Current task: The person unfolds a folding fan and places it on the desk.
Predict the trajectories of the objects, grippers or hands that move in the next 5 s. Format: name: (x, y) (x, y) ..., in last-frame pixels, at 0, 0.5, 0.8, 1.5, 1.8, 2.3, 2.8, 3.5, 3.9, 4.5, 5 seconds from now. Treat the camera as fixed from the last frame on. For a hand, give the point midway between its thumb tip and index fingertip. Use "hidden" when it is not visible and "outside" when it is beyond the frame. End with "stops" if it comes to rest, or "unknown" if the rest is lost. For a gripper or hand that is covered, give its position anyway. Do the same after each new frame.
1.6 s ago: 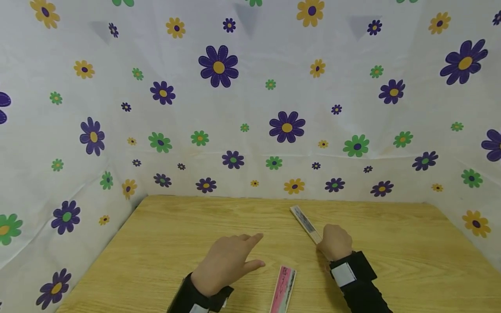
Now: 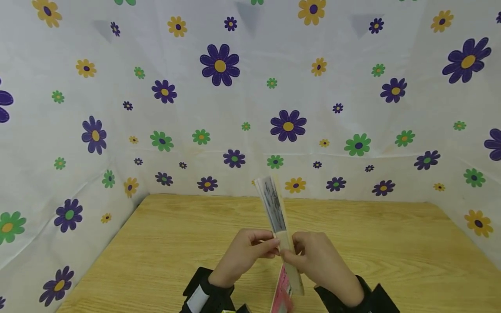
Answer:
white floral folding fan with pink tassel: (282, 233) (281, 232) (281, 232) (282, 231) (284, 227) (285, 223) (285, 219) (287, 210) (284, 206) (292, 210) (298, 210)
left hand: (270, 234) (269, 236) (267, 237) (268, 236) (266, 235) (263, 232) (262, 230) (259, 227) (256, 225) (262, 228) (262, 229)
right hand: (273, 249) (275, 247) (277, 247) (282, 243) (289, 240) (290, 236) (293, 235) (299, 226) (299, 222) (309, 228) (313, 232)

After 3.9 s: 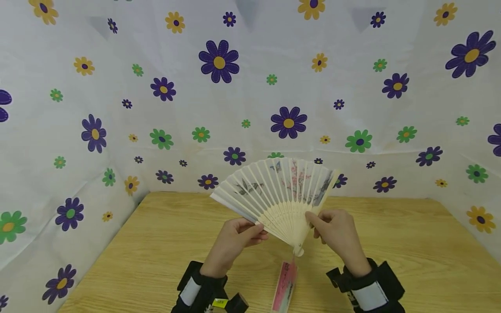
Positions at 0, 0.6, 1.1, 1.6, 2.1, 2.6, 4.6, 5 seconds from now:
white floral folding fan with pink tassel: (285, 204) (293, 207) (299, 208) (302, 208) (304, 207) (303, 205) (382, 234) (382, 234)
left hand: (256, 222) (262, 226) (263, 227) (264, 229) (263, 228) (262, 226) (302, 230) (241, 257)
right hand: (300, 220) (309, 225) (314, 230) (317, 232) (318, 233) (319, 232) (352, 259) outside

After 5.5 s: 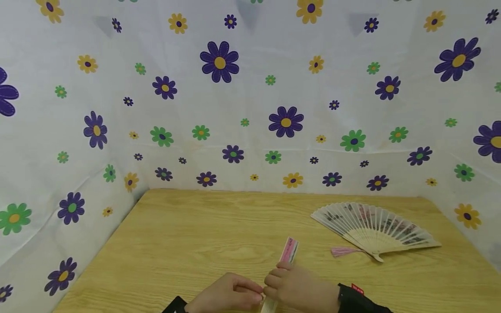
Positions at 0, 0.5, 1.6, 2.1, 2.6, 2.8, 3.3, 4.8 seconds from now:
pink cherry blossom folding fan: (278, 277) (286, 242) (295, 243) (293, 241) (293, 240) (292, 238) (292, 235) (290, 217)
left hand: (253, 284) (275, 255) (280, 255) (278, 255) (277, 255) (277, 254) (277, 252) (267, 239)
right hand: (260, 289) (280, 235) (287, 250) (292, 249) (295, 249) (297, 248) (301, 245) (307, 234)

